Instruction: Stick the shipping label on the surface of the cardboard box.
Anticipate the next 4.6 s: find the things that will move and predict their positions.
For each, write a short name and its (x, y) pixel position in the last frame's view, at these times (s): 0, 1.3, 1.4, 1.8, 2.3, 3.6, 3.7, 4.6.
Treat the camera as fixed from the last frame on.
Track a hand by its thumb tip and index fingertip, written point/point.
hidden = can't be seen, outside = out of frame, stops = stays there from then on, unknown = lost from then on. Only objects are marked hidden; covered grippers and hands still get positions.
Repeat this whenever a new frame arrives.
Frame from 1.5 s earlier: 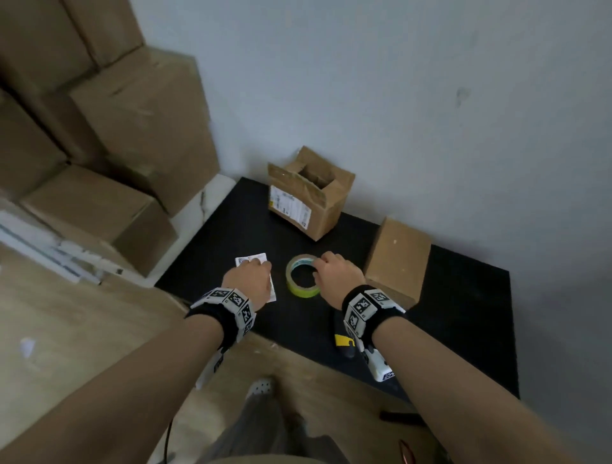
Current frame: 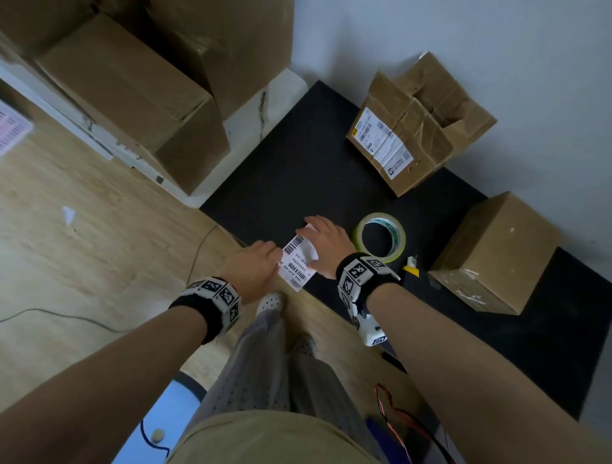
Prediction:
white printed shipping label: (298, 261) (420, 246) (442, 257) (512, 277) (528, 285) (535, 267) (534, 268) (552, 273)
white label backing paper: hidden hidden hidden hidden hidden (609, 285) (586, 282) (537, 282)
left hand: (282, 264)/(282, 254) (394, 213)/(393, 221) (419, 216)/(418, 228) (508, 220)/(504, 231) (547, 235)/(547, 251) (455, 226)/(455, 222) (443, 225)/(443, 222) (449, 219)/(447, 211)
right hand: (310, 259)/(298, 226) (432, 233)/(430, 233) (455, 244)/(452, 241) (531, 268)/(531, 257) (550, 244)/(539, 241) (587, 268)/(574, 265) (592, 274)/(579, 270) (592, 268)/(567, 271)

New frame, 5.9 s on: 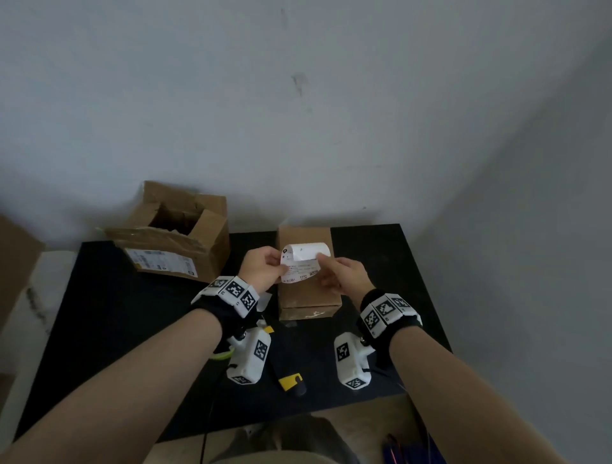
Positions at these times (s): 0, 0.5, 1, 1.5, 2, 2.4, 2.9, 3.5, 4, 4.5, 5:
white printed shipping label: (303, 262) (308, 260) (306, 260) (308, 262) (311, 263) (310, 264) (310, 263) (307, 257) (307, 250) stops
left hand: (287, 268)/(286, 258) (297, 278)/(296, 261) (294, 277)/(290, 256) (302, 280)/(294, 261) (301, 281)/(289, 253) (293, 274)/(287, 266) (291, 307)/(291, 299) (299, 277)/(305, 259) (301, 262)/(299, 233) (303, 265)/(294, 221) (302, 269)/(288, 218)
right hand: (317, 255)/(320, 264) (323, 272)/(324, 266) (323, 276)/(330, 266) (319, 281)/(331, 269) (321, 282)/(331, 270) (321, 278)/(326, 270) (302, 305)/(305, 278) (312, 281)/(313, 258) (313, 254)/(314, 232) (302, 244)/(300, 223) (307, 242)/(307, 220)

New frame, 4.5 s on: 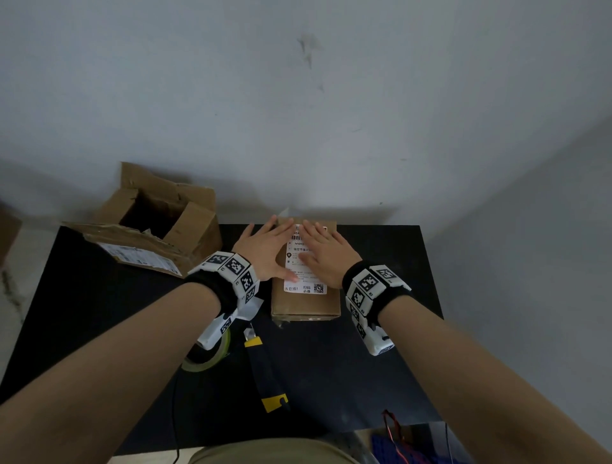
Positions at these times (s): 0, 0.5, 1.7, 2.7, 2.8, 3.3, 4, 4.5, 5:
left hand: (299, 277)/(296, 221) (298, 281)/(289, 216) (290, 302)/(297, 263) (288, 325)/(293, 288) (289, 317)/(294, 284) (284, 298)/(294, 263) (283, 301)/(293, 225) (287, 301)/(299, 278) (273, 315)/(289, 281)
right hand: (301, 252)/(302, 224) (308, 250)/(311, 222) (313, 274)/(318, 243) (320, 317)/(329, 284) (318, 317)/(326, 284) (321, 292)/(323, 266) (308, 247)/(305, 225) (311, 288)/(306, 260) (322, 310)/(326, 277)

